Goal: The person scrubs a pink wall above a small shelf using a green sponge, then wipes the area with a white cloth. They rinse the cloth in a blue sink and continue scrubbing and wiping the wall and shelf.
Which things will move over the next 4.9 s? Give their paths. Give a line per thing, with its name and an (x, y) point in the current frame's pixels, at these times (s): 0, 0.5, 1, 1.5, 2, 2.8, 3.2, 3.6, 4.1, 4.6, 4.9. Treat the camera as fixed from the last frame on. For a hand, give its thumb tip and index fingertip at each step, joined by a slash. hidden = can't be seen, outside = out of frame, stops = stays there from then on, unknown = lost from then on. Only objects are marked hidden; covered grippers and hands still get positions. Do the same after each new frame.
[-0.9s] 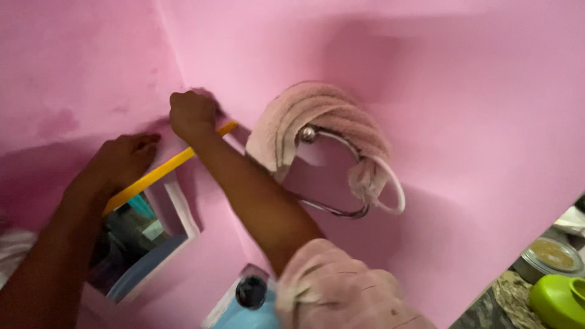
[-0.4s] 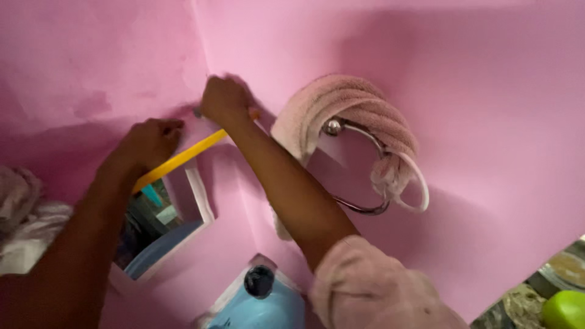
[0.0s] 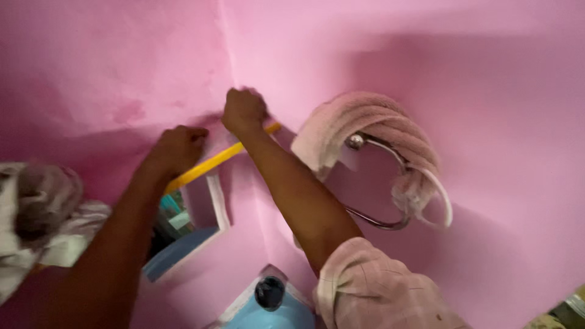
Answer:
green sponge: (225, 101) (239, 93) (236, 98) (234, 103) (232, 108) (243, 101) (241, 100) (245, 100) (245, 107) (247, 97) (242, 105)
left hand: (198, 137)/(205, 129) (248, 100)/(244, 87) (241, 95)/(231, 97) (234, 111)/(230, 107) (236, 108)/(233, 102) (237, 104)/(233, 100) (236, 102)/(231, 97) (242, 98)/(233, 97) (220, 104)/(215, 99) (242, 101)/(235, 94) (237, 110)/(230, 104)
right hand: (228, 107)/(229, 104) (248, 75)/(249, 73) (236, 109)/(240, 112) (252, 98)/(253, 97) (246, 107)/(251, 96) (248, 103)/(253, 88) (248, 98)/(251, 89) (260, 112)/(257, 101) (213, 116)/(222, 98) (211, 130)/(219, 126) (177, 142)/(185, 129)

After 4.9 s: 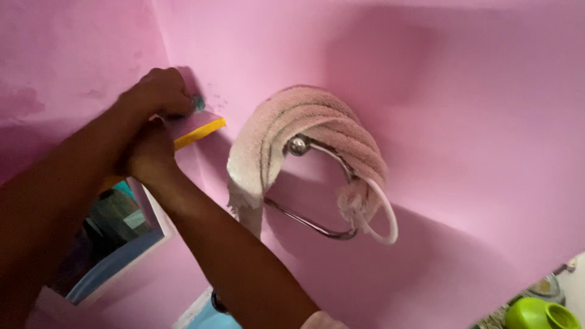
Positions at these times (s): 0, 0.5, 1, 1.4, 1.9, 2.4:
green sponge: (197, 103) (196, 103) (204, 109) (216, 113) (198, 106) (204, 114)
left hand: (192, 110)/(184, 102) (189, 103)/(186, 92) (196, 112)/(199, 103) (200, 114)/(203, 106) (194, 106)/(187, 96) (194, 111)/(196, 102)
right hand: (120, 151)/(129, 134) (122, 138)/(133, 133) (137, 143)/(146, 138) (133, 132)/(144, 135) (135, 146)/(141, 143) (130, 140)/(141, 139)

